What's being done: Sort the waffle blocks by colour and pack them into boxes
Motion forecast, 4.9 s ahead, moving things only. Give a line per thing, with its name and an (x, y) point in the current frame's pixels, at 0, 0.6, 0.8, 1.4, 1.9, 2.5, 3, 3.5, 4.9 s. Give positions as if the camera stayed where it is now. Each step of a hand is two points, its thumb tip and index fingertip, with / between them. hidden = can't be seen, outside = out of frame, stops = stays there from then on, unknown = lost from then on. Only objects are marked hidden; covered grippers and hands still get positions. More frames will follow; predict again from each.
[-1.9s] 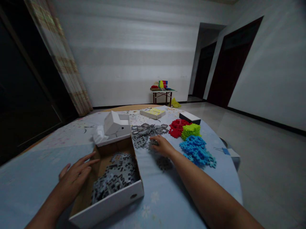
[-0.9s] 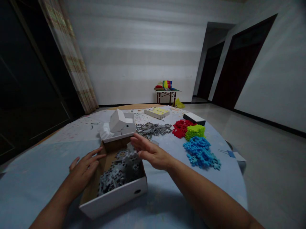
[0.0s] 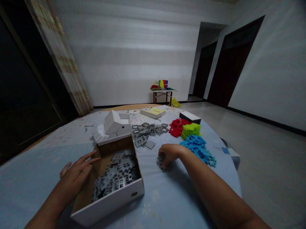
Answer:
stack of gray waffle blocks: (161, 161) (150, 144) (148, 143) (136, 129) (111, 157) hidden hidden hidden hidden
handful of gray waffle blocks: hidden hidden hidden hidden (145, 130) (147, 129) (147, 139) (149, 147) (143, 147)
left hand: (89, 163)/(100, 161) (90, 164)/(100, 161) (88, 164)/(101, 161) (89, 164)/(100, 161) (88, 166)/(100, 162) (86, 170)/(98, 164) (87, 167)/(99, 163) (88, 164)/(99, 162) unknown
right hand: (165, 170)/(160, 160) (147, 144)/(151, 143) (147, 145)/(150, 142) (131, 131)/(133, 123) (149, 124)/(151, 120) (146, 126)/(153, 125) (145, 138)/(149, 134) (151, 140)/(153, 137) (143, 151)/(144, 140)

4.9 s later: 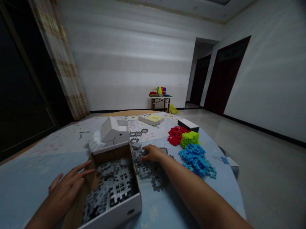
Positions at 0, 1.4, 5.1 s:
handful of gray waffle blocks: (142, 156) (114, 168) hidden
right hand: (142, 161)/(142, 149) (118, 173)/(115, 154) (170, 154)/(167, 148)

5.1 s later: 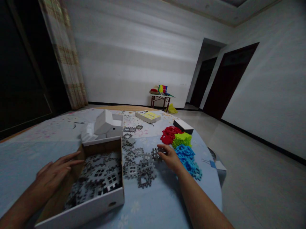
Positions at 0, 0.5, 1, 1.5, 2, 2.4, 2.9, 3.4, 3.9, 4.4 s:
gray waffle block frame: (158, 153) (138, 143) hidden hidden hidden hidden hidden hidden hidden hidden
handful of gray waffle blocks: (145, 179) (145, 179) (145, 179) (145, 169) (140, 149) (111, 157) hidden hidden hidden hidden
handful of gray waffle blocks: (131, 169) (131, 169) (131, 169) (131, 169) (131, 169) (131, 169) (130, 166) (137, 157) (147, 159) (144, 142)
right hand: (160, 153)/(157, 147) (133, 145)/(134, 136) (143, 164)/(141, 155) (146, 174)/(142, 160) (143, 148)/(143, 144) (111, 156)/(111, 141) (128, 173)/(130, 162) (135, 161)/(138, 160) (146, 166)/(148, 158) (142, 143)/(143, 141)

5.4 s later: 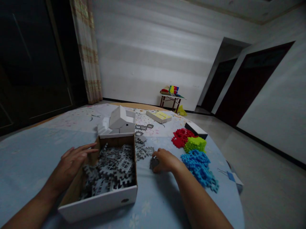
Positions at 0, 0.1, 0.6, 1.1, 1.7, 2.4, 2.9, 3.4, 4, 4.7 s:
small stack of gray waffle blocks: (154, 163) (154, 156) (150, 151) (148, 149) (125, 154) hidden hidden hidden hidden hidden
handful of gray waffle blocks: hidden hidden hidden hidden (141, 156) (141, 153) (140, 152) (136, 134) hidden hidden
handful of gray waffle blocks: hidden hidden hidden hidden hidden hidden (144, 127) (142, 128) (140, 128) (149, 148)
right hand: (155, 173)/(152, 157) (153, 165)/(151, 152) (149, 160)/(149, 146) (153, 154)/(154, 149) (130, 144)/(133, 132) (138, 161)/(139, 149) (135, 162)/(140, 151) (130, 140)/(133, 127) (136, 127)/(142, 124) (146, 154)/(143, 147)

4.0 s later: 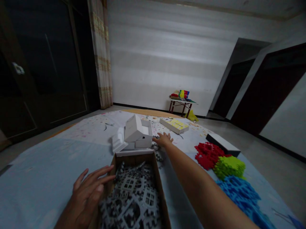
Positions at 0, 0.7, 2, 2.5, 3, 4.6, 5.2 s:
small gray waffle block: hidden (163, 163) (168, 171) (148, 154) (163, 142) hidden hidden
handful of gray waffle blocks: (157, 139) (172, 167) hidden (177, 166) (177, 166) (165, 168) (173, 158)
gray waffle blocks with arched opening: hidden (185, 187) (189, 198) stops
right hand: (153, 138)/(158, 134) (171, 177)/(164, 165) (169, 167)/(166, 158) (150, 161)/(147, 156) (167, 151)/(163, 147) (166, 171)/(169, 166) (174, 164)/(173, 155)

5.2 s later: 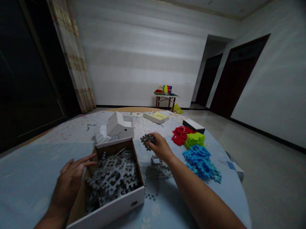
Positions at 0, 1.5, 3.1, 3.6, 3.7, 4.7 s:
gray waffle blocks with arched opening: (162, 168) (165, 157) (152, 150) (116, 151) hidden hidden
flat gray waffle blocks: (152, 184) (152, 184) (152, 184) (152, 184) (152, 184) (155, 168)
right hand: (147, 144)/(147, 138) (164, 162)/(161, 150) (151, 163)/(145, 144) (139, 158)/(138, 142) (150, 170)/(147, 155) (157, 181)/(152, 154)

